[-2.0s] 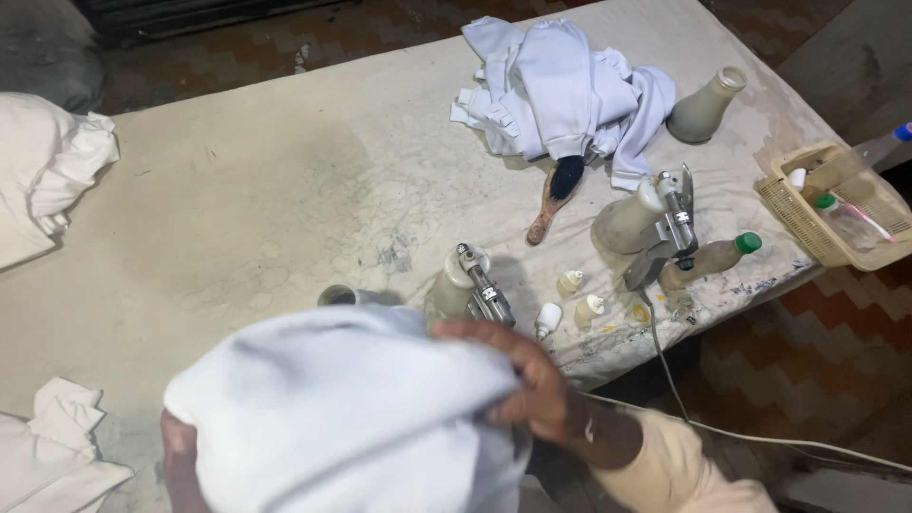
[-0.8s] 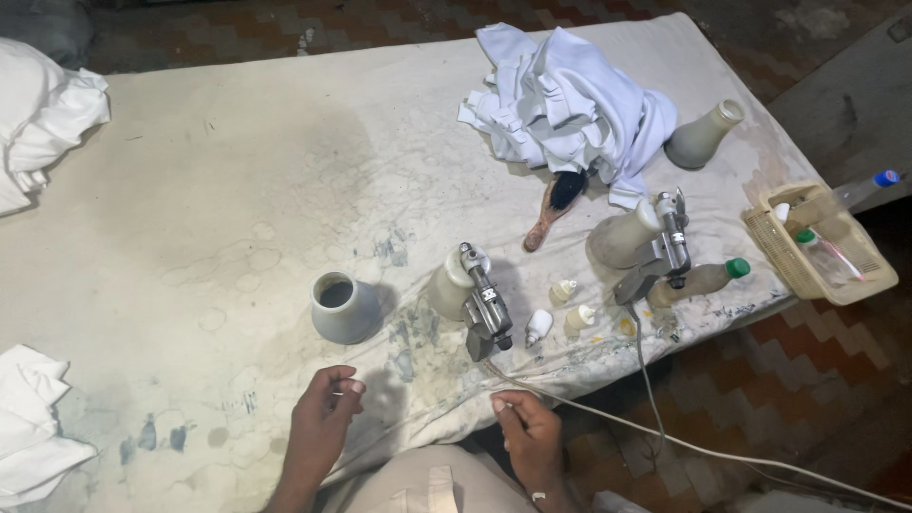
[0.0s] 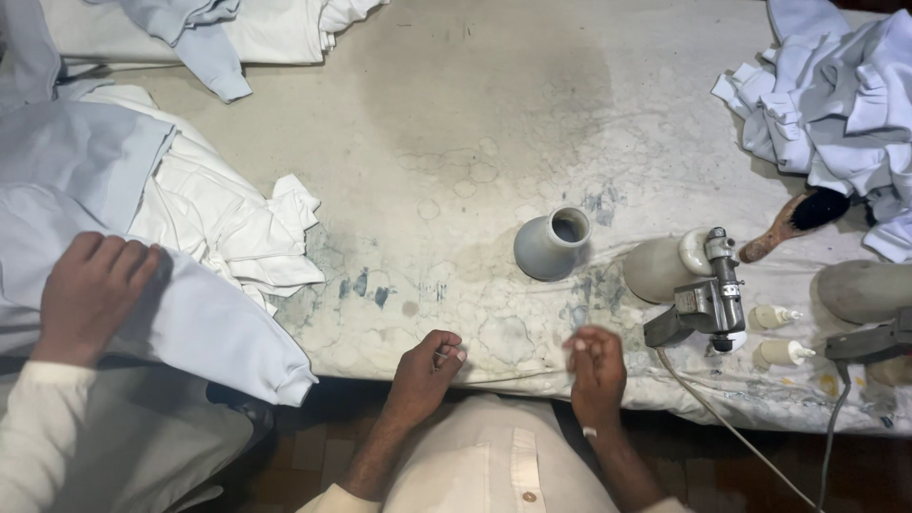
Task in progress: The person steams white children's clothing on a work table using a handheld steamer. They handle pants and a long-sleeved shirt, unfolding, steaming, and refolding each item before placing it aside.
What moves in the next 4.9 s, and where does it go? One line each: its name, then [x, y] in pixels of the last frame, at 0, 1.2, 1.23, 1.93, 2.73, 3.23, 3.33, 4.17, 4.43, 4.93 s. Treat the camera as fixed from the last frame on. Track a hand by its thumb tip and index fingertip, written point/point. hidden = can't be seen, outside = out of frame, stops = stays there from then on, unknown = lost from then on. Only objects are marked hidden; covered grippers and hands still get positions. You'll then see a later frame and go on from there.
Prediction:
pale blue children's pants: [157, 299] [157, 299] [157, 299] [312, 278] [468, 314] [541, 286] [548, 273] [528, 270] [521, 280] [519, 284]
metal spray gun steamer with plastic tank: [694, 285] [694, 285] [694, 285] [694, 285] [694, 285] [694, 285] [694, 285] [694, 285] [698, 289] [671, 428]
left hand: [462, 355]/[457, 343] [336, 294]/[347, 260] [341, 281]/[349, 253] [352, 234]/[350, 213] [461, 292]/[480, 275] [547, 209]/[533, 209] [552, 197]/[539, 203] [592, 251]/[586, 203] [591, 249]/[575, 204] [591, 248]/[564, 203]
right hand: [569, 336]/[579, 323] [459, 324]/[462, 314] [454, 326]/[456, 317] [443, 327]/[449, 298] [561, 291]/[545, 268] [621, 215]/[602, 211] [623, 201]/[600, 199] [629, 345]/[640, 334] [655, 307]/[666, 306] [644, 468]/[676, 436]

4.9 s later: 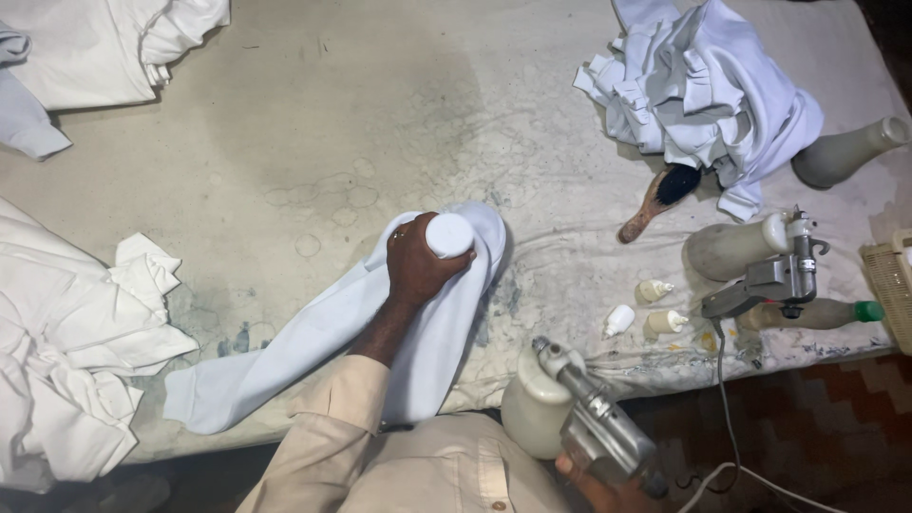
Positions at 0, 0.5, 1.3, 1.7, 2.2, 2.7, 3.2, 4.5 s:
metal spray gun steamer with plastic tank: [573, 418] [568, 432] [565, 431] [565, 426] [563, 420] [553, 416] stops
left hand: [475, 257]/[442, 217] [481, 283]/[449, 239] [474, 280]/[446, 235] [466, 270]/[436, 212] [459, 279]/[447, 249] [438, 286]/[458, 259] [435, 290]/[457, 263] [458, 268]/[423, 218]
right hand: [561, 458]/[585, 420] [548, 480]/[568, 458] [541, 473]/[574, 457] [543, 464]/[565, 441] [535, 468]/[554, 439] [532, 465]/[554, 442] [527, 462]/[564, 447] [531, 467]/[558, 456]

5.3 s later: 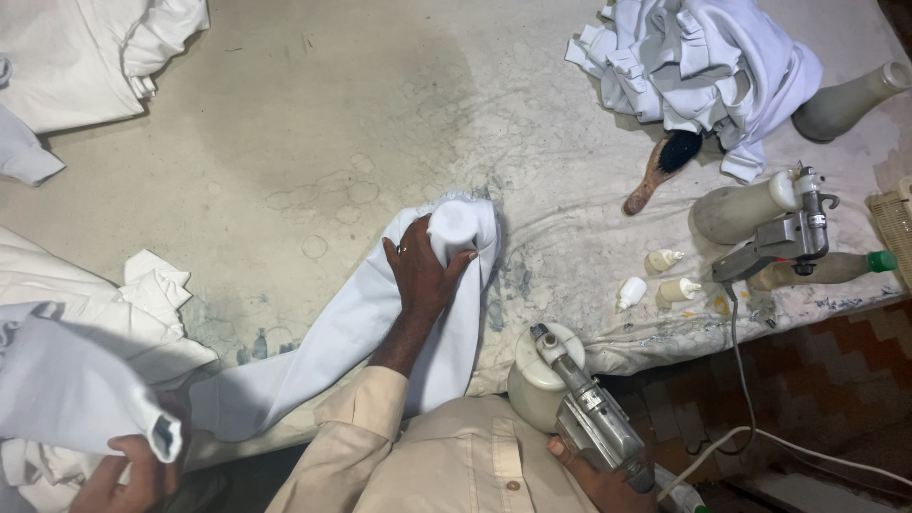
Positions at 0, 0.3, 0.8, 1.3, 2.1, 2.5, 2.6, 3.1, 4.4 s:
pale blue children's pants: [402, 311] [403, 311] [400, 312] [400, 307] [422, 290] [421, 341] [428, 347] [583, 176] [512, 162]
metal spray gun steamer with plastic tank: [574, 398] [571, 397] [573, 397] [568, 399] [570, 275] stops
left hand: [477, 252]/[426, 211] [470, 252]/[425, 220] [473, 252]/[418, 215] [475, 271]/[420, 225] [398, 178]/[398, 181] [428, 266]/[435, 244] [450, 298]/[455, 263] [204, 257]/[246, 258] [402, 359]/[377, 321]
right hand: [546, 444]/[578, 424] [548, 444]/[577, 427] [546, 446]/[573, 427] [543, 446]/[572, 424] [549, 316]/[570, 308] [481, 393]/[490, 329] [443, 420]/[434, 362] [679, 191]/[661, 150] [480, 359]/[468, 351]

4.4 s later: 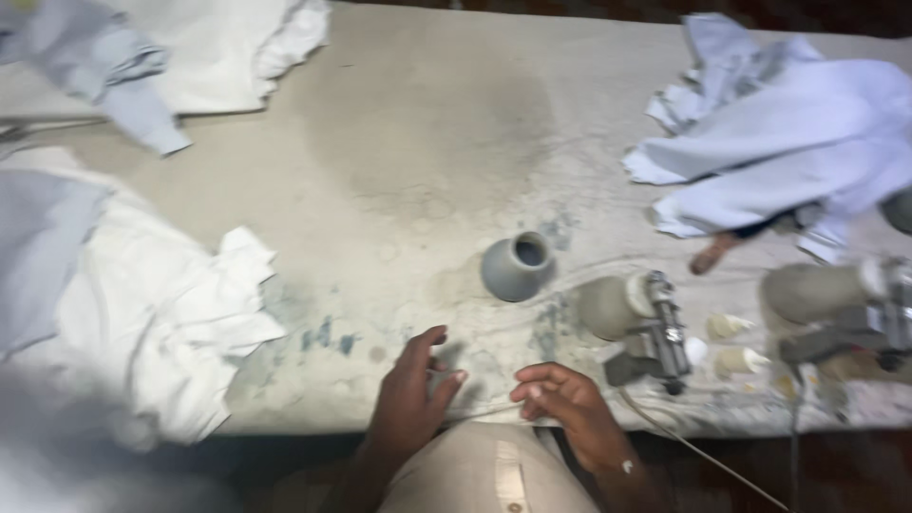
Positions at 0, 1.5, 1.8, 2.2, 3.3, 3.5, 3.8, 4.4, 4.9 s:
pale blue sweatshirt with animal faces: hidden [208, 351] [232, 324] [287, 298] [284, 303] [272, 303] [263, 296] [287, 297] [344, 288]
left hand: [460, 375]/[441, 333] [384, 386]/[377, 383] [390, 397]/[386, 361] [293, 395]/[290, 376] [302, 427]/[295, 419] [306, 427]/[301, 420] [382, 410]/[375, 396] [366, 361]/[359, 353] [484, 388]/[500, 366]
right hand: [533, 390]/[520, 380] [334, 293]/[349, 245] [360, 244]/[362, 191] [409, 261]/[419, 215] [442, 358]/[448, 353] [376, 429]/[370, 410] [374, 370]/[379, 339] [399, 370]/[403, 327] [455, 343]/[449, 315]

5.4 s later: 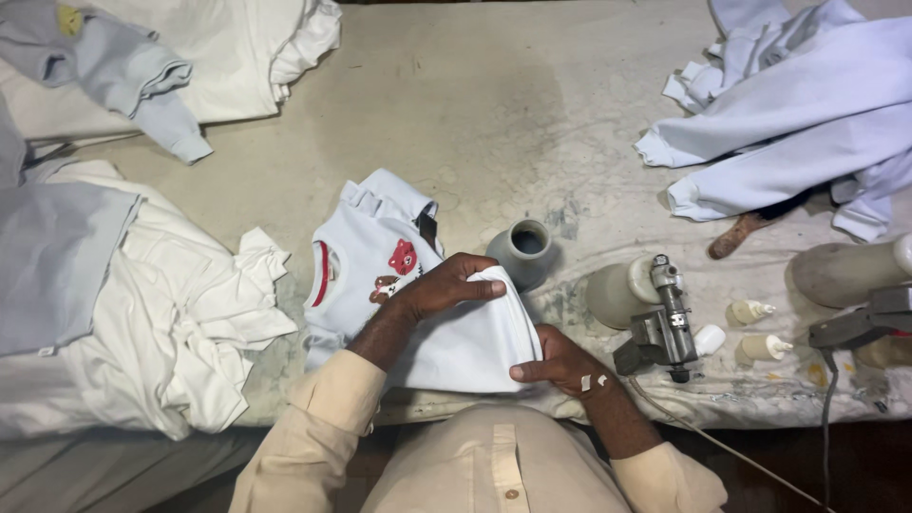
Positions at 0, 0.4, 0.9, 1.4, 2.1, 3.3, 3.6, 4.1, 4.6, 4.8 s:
pale blue sweatshirt with animal faces: [420, 292] [434, 265] [429, 283] [428, 280] stops
metal spray gun steamer with plastic tank: [644, 312] [644, 312] [644, 312] [644, 310] [653, 429] [647, 436] [643, 435] [639, 430] stops
left hand: [503, 292]/[509, 293] [534, 200]/[520, 202] [560, 257]/[521, 210] [547, 256]/[505, 216] [542, 266]/[512, 224] [543, 263]/[514, 224] [541, 267]/[512, 222] stops
right hand: [512, 367]/[494, 336] [559, 249]/[539, 244] [556, 253]/[543, 246] [620, 346]/[636, 333] [627, 477]/[650, 456] [628, 482]/[655, 459] [620, 482]/[648, 457] [608, 477]/[639, 457] [606, 475]/[638, 458] [605, 473]/[636, 450]

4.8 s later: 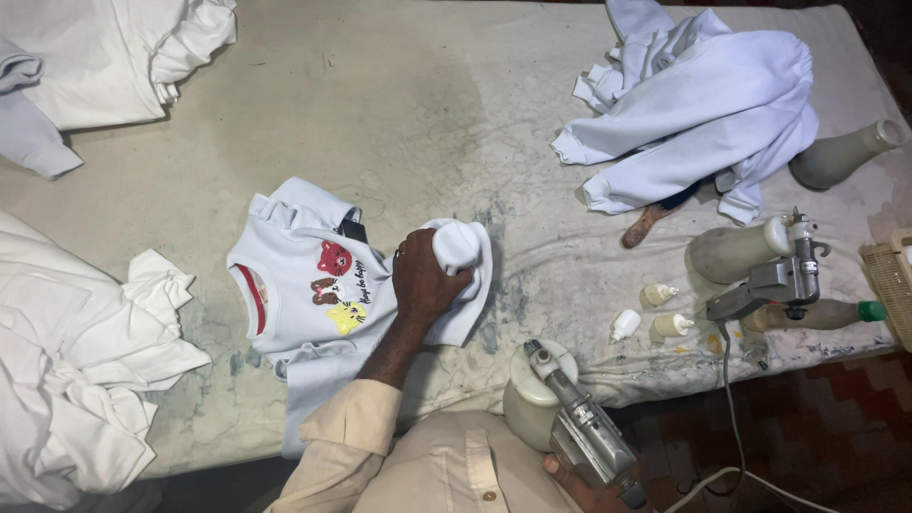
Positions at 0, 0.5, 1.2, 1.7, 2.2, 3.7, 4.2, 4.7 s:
pale blue sweatshirt with animal faces: [351, 288] [351, 288] [352, 287] [353, 286] [351, 290] [226, 292] stops
metal spray gun steamer with plastic tank: [567, 413] [565, 416] [563, 413] [567, 395] [566, 289] [575, 295] stops
left hand: [468, 272]/[437, 232] [469, 268]/[435, 233] [468, 268]/[433, 232] [471, 285]/[420, 232] [438, 267]/[431, 245] [381, 326]/[387, 313] [394, 354]/[384, 308] [369, 337]/[367, 300]
right hand: [542, 461]/[568, 434] [542, 461]/[567, 429] [540, 460]/[567, 424] [547, 433]/[567, 420] [544, 308]/[554, 300] [453, 341]/[473, 321] [404, 326]/[413, 321] [479, 364]/[483, 365]

